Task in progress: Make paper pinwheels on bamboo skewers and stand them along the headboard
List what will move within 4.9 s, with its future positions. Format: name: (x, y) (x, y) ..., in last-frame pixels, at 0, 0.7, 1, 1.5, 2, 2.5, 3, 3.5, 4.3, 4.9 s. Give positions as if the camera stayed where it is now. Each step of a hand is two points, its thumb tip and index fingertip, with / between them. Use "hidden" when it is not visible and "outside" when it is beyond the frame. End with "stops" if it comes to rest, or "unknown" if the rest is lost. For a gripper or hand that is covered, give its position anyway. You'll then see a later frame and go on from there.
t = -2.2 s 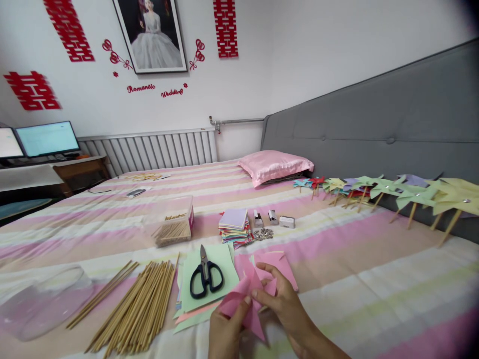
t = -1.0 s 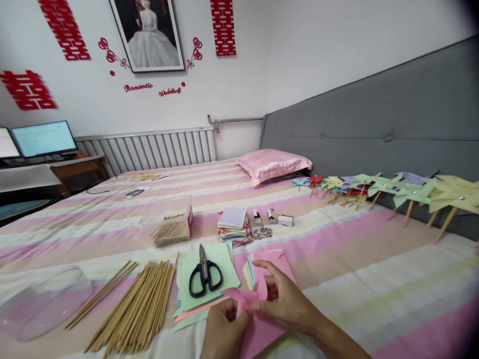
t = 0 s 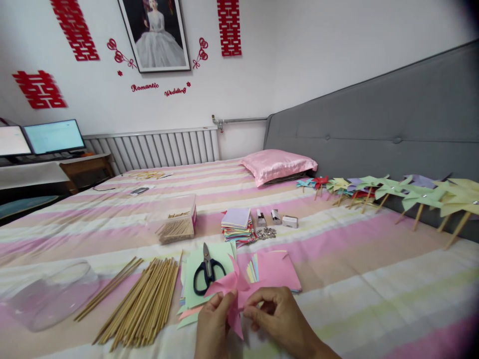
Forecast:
pink paper pinwheel: (237, 295) (241, 290) (242, 289) (243, 286) (238, 288) (239, 294) (237, 293) (237, 294) (240, 294) (243, 293)
silver thumbtack: hidden hidden hidden hidden hidden hidden hidden (271, 235) (307, 269) hidden
left hand: (239, 289)/(235, 301) (244, 288)/(242, 302) (244, 288)/(244, 303) (248, 289)/(247, 301) (240, 288)/(238, 299) (240, 293)/(236, 306) (238, 293)/(234, 306) (237, 294)/(234, 307) (242, 292)/(240, 302) (247, 290)/(243, 303)
right hand: (244, 310)/(243, 314) (248, 290)/(253, 300) (248, 290)/(252, 301) (250, 290)/(251, 300) (253, 286)/(256, 293) (282, 253)/(276, 244) (269, 238)/(269, 235) (270, 236)/(270, 235) (307, 262)/(303, 269) (314, 271)/(306, 266)

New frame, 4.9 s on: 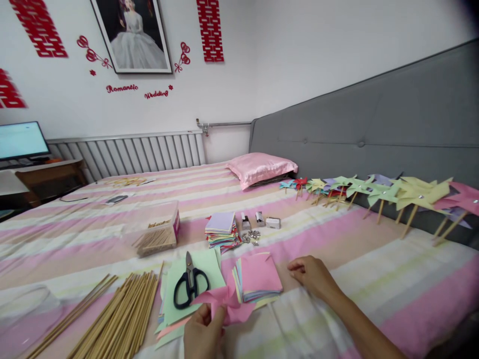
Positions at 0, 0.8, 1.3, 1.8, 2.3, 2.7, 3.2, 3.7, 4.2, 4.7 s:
pink paper pinwheel: (224, 304) (225, 303) (232, 308) (233, 313) (235, 312) (236, 313) (240, 308) (243, 309) stops
left hand: (228, 300)/(224, 315) (229, 301)/(225, 318) (241, 309)/(236, 326) (242, 311)/(238, 329) (243, 311)/(242, 328) (244, 312)/(241, 332) (242, 311)/(237, 330) (243, 310)/(240, 333) (248, 314)/(243, 327) (248, 318)/(241, 328)
right hand: (294, 272)/(288, 269) (276, 272)/(273, 274) (242, 321)/(237, 326) (243, 316)/(241, 320) (245, 314)/(244, 324) (246, 313)/(249, 319) (243, 312)/(241, 302) (240, 310)/(237, 311) (241, 308)/(239, 312) (242, 312)/(240, 315)

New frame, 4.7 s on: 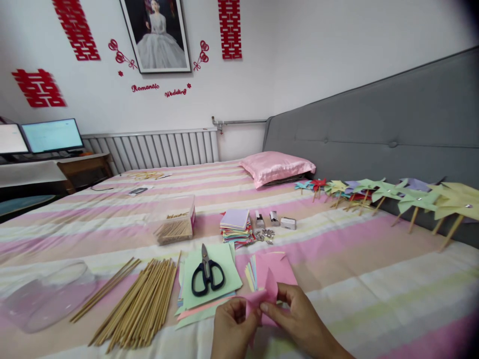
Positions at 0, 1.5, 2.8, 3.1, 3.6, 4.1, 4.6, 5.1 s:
pink paper pinwheel: (263, 299) (271, 289) (305, 253) (298, 260) (284, 296) (275, 308) stops
bamboo skewer: (174, 285) hidden (269, 297) (267, 295) (254, 290) (253, 297) stops
right hand: (262, 302)/(259, 306) (273, 291)/(271, 291) (308, 255)/(311, 262) (298, 261)/(297, 258) (287, 293)/(285, 295) (286, 296)/(274, 299) stops

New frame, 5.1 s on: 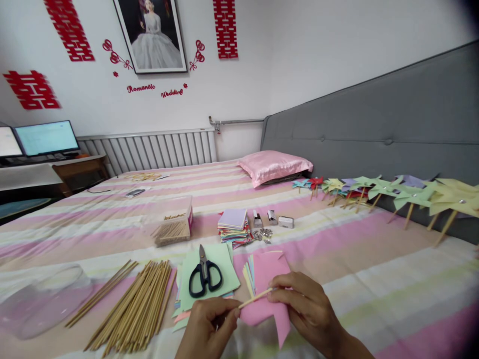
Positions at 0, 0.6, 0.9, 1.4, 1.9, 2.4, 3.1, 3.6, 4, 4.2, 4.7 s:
pink paper pinwheel: (271, 309) (272, 307) (272, 306) (272, 306) (271, 306) (270, 306) (271, 307) (271, 306) (270, 305) (270, 303) (268, 270)
bamboo skewer: (249, 301) (250, 301) (251, 302) (250, 301) (249, 301) (250, 302) (251, 302) (250, 302) (252, 304) (251, 304) (240, 291)
left hand: (243, 310)/(251, 313) (244, 307)/(246, 327) (244, 307)/(247, 325) (243, 307)/(246, 328) (240, 307)/(244, 325) (241, 309)/(249, 317) (242, 312)/(250, 321) (240, 310)/(248, 325) (241, 312)/(248, 328) (243, 311)/(247, 329) (236, 298)/(241, 304)
right hand: (282, 296)/(272, 299) (282, 295)/(270, 299) (283, 293)/(270, 296) (282, 295)/(270, 298) (283, 296)/(270, 299) (282, 295)/(273, 300) (282, 294)/(274, 300) (282, 294)/(275, 301) (283, 292)/(276, 299) (281, 293)/(276, 296) (282, 275)/(286, 251)

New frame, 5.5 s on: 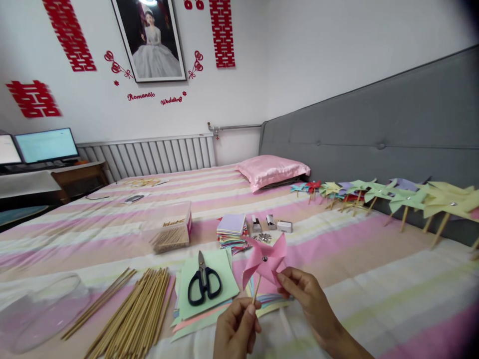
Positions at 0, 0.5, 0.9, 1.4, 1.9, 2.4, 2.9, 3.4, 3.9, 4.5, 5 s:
pink paper pinwheel: (265, 260) (265, 261) (275, 268) (270, 264) (274, 267) (278, 268) (278, 269) (278, 272) (283, 278) (275, 271) (265, 262)
bamboo skewer: (255, 294) (255, 295) (262, 302) (259, 300) (262, 303) (267, 306) (267, 308) (264, 308) (266, 312) (262, 302) (255, 298)
silver thumbtack: (265, 258) (265, 259) (275, 266) (270, 262) (275, 266) (277, 268) (278, 269) (279, 271) (285, 278) (276, 270) (265, 260)
left hand: (256, 303)/(260, 308) (258, 305)/(262, 309) (263, 308)/(267, 316) (261, 307)/(265, 315) (263, 309)/(267, 315) (269, 311)/(273, 317) (268, 312)/(273, 318) (265, 311)/(268, 320) (269, 316)/(271, 328) (263, 311)/(265, 320) (255, 303)/(259, 310)
right hand: (277, 276)/(281, 289) (281, 273)/(278, 275) (298, 256)/(292, 246) (290, 264)/(289, 260) (286, 265)/(282, 264) (283, 268)/(277, 260) (282, 268)/(278, 264) (296, 253)/(288, 245) (294, 260)/(293, 259) (291, 263)/(294, 271) (286, 267)/(280, 266)

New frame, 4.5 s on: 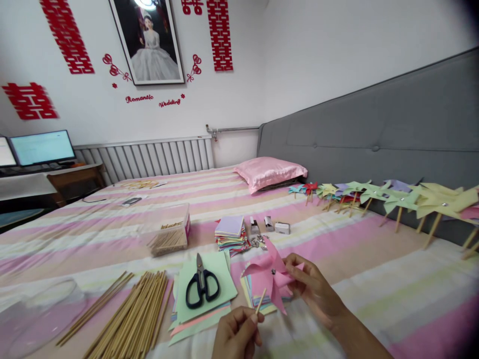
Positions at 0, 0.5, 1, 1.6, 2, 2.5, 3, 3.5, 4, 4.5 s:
pink paper pinwheel: (272, 272) (262, 264) (256, 260) (257, 261) (266, 266) (257, 262) (264, 264) (274, 270) (275, 270) (270, 262)
bamboo skewer: (260, 304) (252, 300) (249, 295) (248, 296) (254, 299) (248, 298) (252, 298) (263, 303) (263, 305) (256, 300)
silver thumbtack: (273, 271) (262, 262) (256, 258) (257, 260) (266, 264) (256, 260) (264, 263) hidden hidden hidden
left hand: (260, 313)/(262, 322) (253, 305)/(257, 312) (251, 303)/(255, 307) (250, 303)/(254, 306) (255, 308)/(259, 314) (250, 303)/(254, 306) (253, 305)/(257, 311) (263, 312)/(268, 318) (264, 313)/(268, 318) (259, 309)/(261, 310)
right hand: (288, 264)/(291, 272) (283, 268)/(277, 268) (276, 278)/(267, 272) (281, 267)/(274, 259) (288, 260)/(283, 252) (276, 269)/(269, 266) (279, 267)/(276, 263) (277, 270)/(275, 268) (277, 270)/(277, 271) (279, 265)/(275, 254)

